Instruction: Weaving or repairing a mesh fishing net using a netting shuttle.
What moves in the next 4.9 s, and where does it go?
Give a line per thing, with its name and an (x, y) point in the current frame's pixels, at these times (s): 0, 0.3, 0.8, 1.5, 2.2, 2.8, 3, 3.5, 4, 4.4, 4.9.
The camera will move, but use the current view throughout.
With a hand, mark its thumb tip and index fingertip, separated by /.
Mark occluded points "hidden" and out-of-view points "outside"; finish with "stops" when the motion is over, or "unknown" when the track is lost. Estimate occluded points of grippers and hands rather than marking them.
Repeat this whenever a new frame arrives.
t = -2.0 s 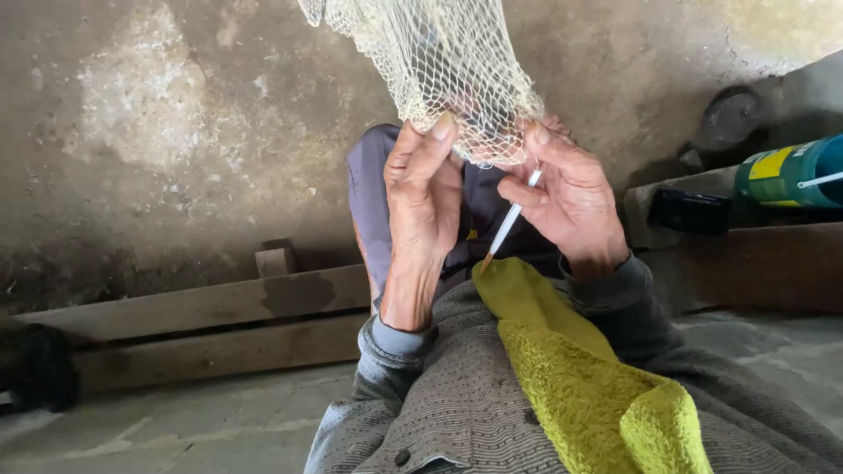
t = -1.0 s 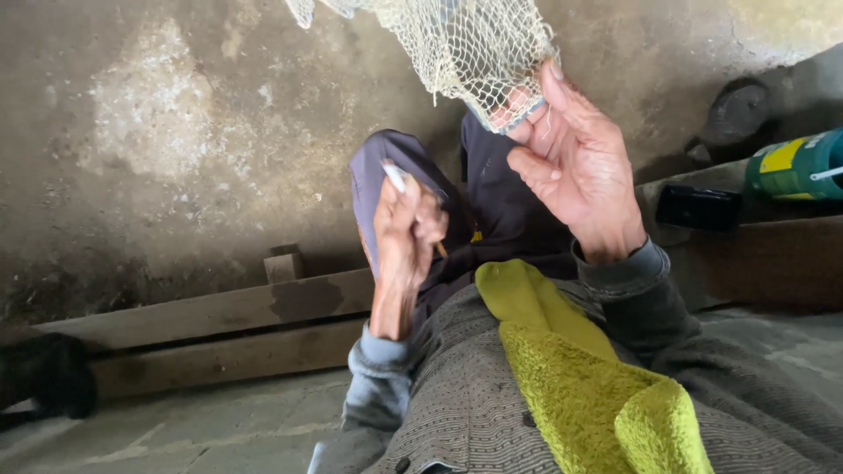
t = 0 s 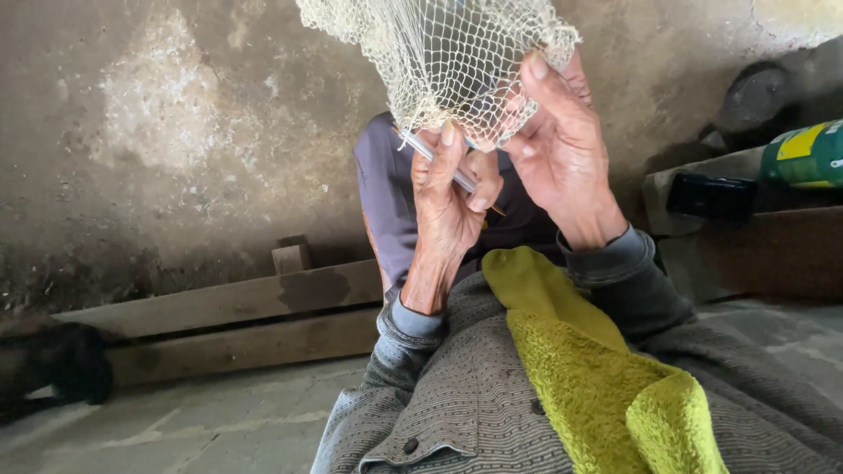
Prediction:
cream mesh fishing net: (468, 63) (486, 60) (471, 66) (462, 58) (458, 70) (448, 73) (453, 71) (452, 66) (462, 67) stops
netting shuttle wound with white twine: (450, 172) (459, 155) (439, 145) (425, 146) (421, 139) (415, 134) (418, 135) (416, 135) (418, 133) (401, 153) (427, 164)
left hand: (451, 131)/(458, 153) (493, 131)/(482, 148) (463, 113)/(447, 152) (459, 108)/(422, 146) (464, 111)/(442, 133) (448, 99)/(420, 138) (455, 103)/(418, 140) (452, 105)/(434, 128) (453, 104)/(456, 97) (380, 129)/(400, 136) (426, 178)/(443, 161)
right hand: (533, 72)/(532, 62) (535, 68)/(559, 57) (531, 65)/(530, 46) (506, 106)/(509, 83) (499, 107)/(510, 91) (491, 140)/(483, 96) (484, 135)/(489, 101) (488, 124)/(500, 102) (504, 121)/(517, 99) (502, 115)/(512, 106) (512, 111)/(517, 99)

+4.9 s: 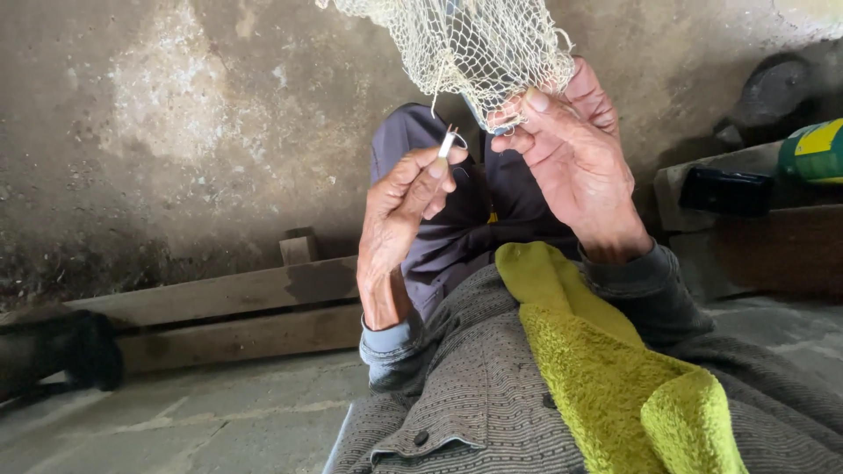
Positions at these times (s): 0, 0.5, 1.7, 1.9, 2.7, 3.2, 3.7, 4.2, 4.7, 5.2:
cream mesh fishing net: (483, 53) (478, 52) (489, 59) (490, 60) (510, 51) (493, 55) (483, 57) (483, 56) (491, 58) (506, 54)
netting shuttle wound with white twine: (441, 155) (360, 165) (399, 122) (399, 122) (417, 120) (416, 117) (462, 124) (496, 136) (498, 131) (522, 165)
left hand: (440, 170)/(457, 153) (316, 161)/(315, 152) (356, 119)/(356, 111) (355, 118)/(353, 110) (369, 117)/(373, 107) (370, 114)/(373, 102) (420, 108)/(426, 106) (478, 126)/(470, 97) (515, 150)/(475, 87) (538, 195)/(503, 142)
right hand: (531, 102)/(537, 89) (530, 101)/(532, 81) (529, 106)/(531, 93) (528, 105)/(530, 90) (545, 94)/(550, 75) (533, 103)/(538, 87) (517, 115)/(530, 99) (516, 116)/(538, 106) (523, 118)/(552, 108) (536, 96)/(566, 85)

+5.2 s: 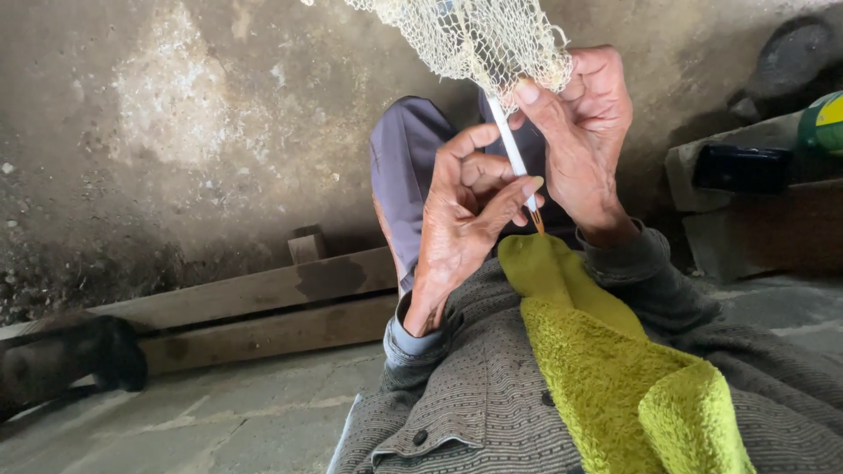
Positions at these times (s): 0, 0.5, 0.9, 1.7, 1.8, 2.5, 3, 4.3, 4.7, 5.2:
cream mesh fishing net: (490, 45) (494, 44) (497, 47) (462, 73) (462, 72) (449, 49) (440, 54) (449, 52) stops
netting shuttle wound with white twine: (514, 158) (525, 192) (527, 200) (505, 208) (503, 207) (468, 198) (431, 172) (467, 196) (471, 203) (470, 217)
left hand: (532, 188)/(494, 135) (534, 227)/(529, 199) (534, 225)/(530, 194) (512, 220)/(518, 201) (510, 220)/(513, 201) (487, 201)/(484, 189) (462, 164)/(445, 142) (497, 190)/(492, 175) (503, 196)/(498, 186) (498, 210)/(501, 200)
right hand: (524, 87)/(555, 72) (532, 85)/(554, 67) (537, 84)/(553, 71) (513, 136)/(519, 113) (507, 139)/(523, 120) (502, 94)/(497, 75) (501, 97)/(476, 66) (514, 91)/(480, 86) (511, 92)/(477, 79) (516, 95)/(486, 83)

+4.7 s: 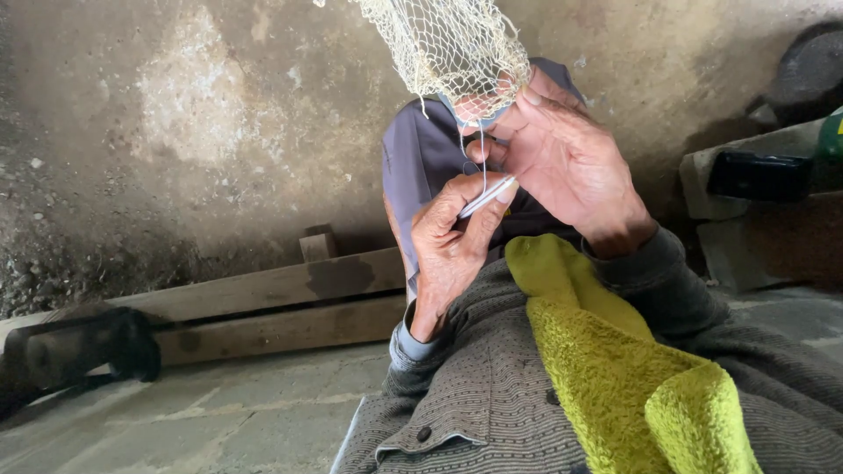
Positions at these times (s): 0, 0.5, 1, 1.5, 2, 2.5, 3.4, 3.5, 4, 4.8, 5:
cream mesh fishing net: (458, 53) (459, 55) (464, 55) (466, 57) (468, 59) (463, 60) (465, 65) (465, 66) (473, 64) stops
netting shuttle wound with white twine: (478, 203) (476, 216) (500, 222) (515, 230) (529, 239) (546, 239) (602, 254) (607, 256) (480, 222) (444, 175) (429, 167)
left hand: (510, 196)/(505, 186) (504, 210)/(507, 200) (517, 220)/(522, 207) (528, 230)/(534, 215) (537, 238)/(545, 223) (553, 242)/(570, 229) (598, 261)/(618, 241) (601, 263)/(617, 242) (514, 196)/(493, 178) (491, 155)/(488, 144) (481, 151)/(485, 136)
right hand: (519, 94)/(486, 80) (524, 97)/(495, 84) (527, 94)/(495, 77) (529, 95)/(494, 68) (529, 96)/(497, 75) (523, 96)/(493, 79) (501, 142)/(492, 77) (495, 147)/(493, 74) (509, 144)/(508, 92) (505, 136)/(501, 85) (510, 146)/(509, 86)

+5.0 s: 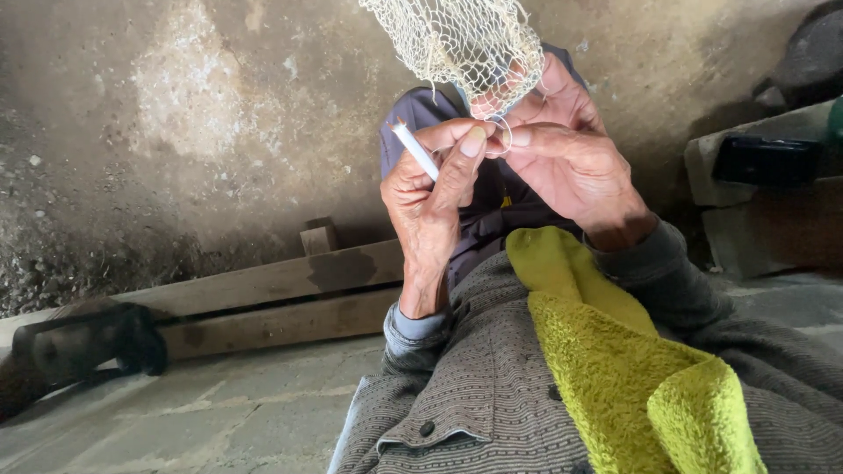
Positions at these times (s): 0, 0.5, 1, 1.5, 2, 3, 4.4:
netting shuttle wound with white twine: (424, 159) (420, 156) (433, 187) (487, 221) (483, 213) (410, 224) (360, 161)
left hand: (478, 142)/(481, 126) (467, 141)/(482, 129) (479, 172)/(493, 159) (534, 217)/(546, 212) (524, 208)/(540, 210) (438, 217)/(446, 180) (360, 145)/(372, 140)
right hand: (508, 136)/(506, 73) (505, 131)/(509, 78) (510, 116)/(523, 80) (505, 122)/(521, 84) (506, 124)/(519, 84) (496, 111)/(506, 83) (491, 125)/(504, 90)

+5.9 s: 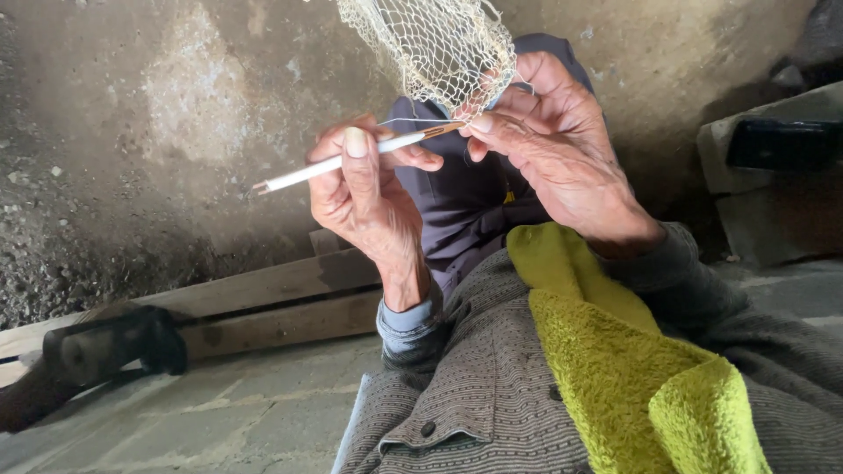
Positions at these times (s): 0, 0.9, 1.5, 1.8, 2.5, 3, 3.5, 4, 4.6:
cream mesh fishing net: (448, 53) (451, 55) (450, 62) (447, 60) (448, 53) (455, 51) (465, 52) (450, 59) (441, 55)
netting shuttle wound with white twine: (358, 155) (353, 161) (372, 129) (397, 125) (450, 119) (467, 117) (470, 114) (581, 162) (459, 150)
left hand: (354, 140)/(372, 138) (350, 145)/(366, 143) (365, 117)/(386, 104) (390, 112)/(399, 105) (466, 109)/(398, 129) (466, 119)/(475, 84) (496, 123)/(504, 107) (621, 161)/(571, 171) (437, 166)/(441, 134)
right hand: (478, 124)/(489, 92) (474, 126)/(491, 96) (474, 129)/(488, 95) (477, 135)/(488, 86) (483, 119)/(494, 76) (487, 116)/(498, 70) (507, 111)/(507, 62) (481, 121)/(501, 71) (484, 124)/(482, 81)

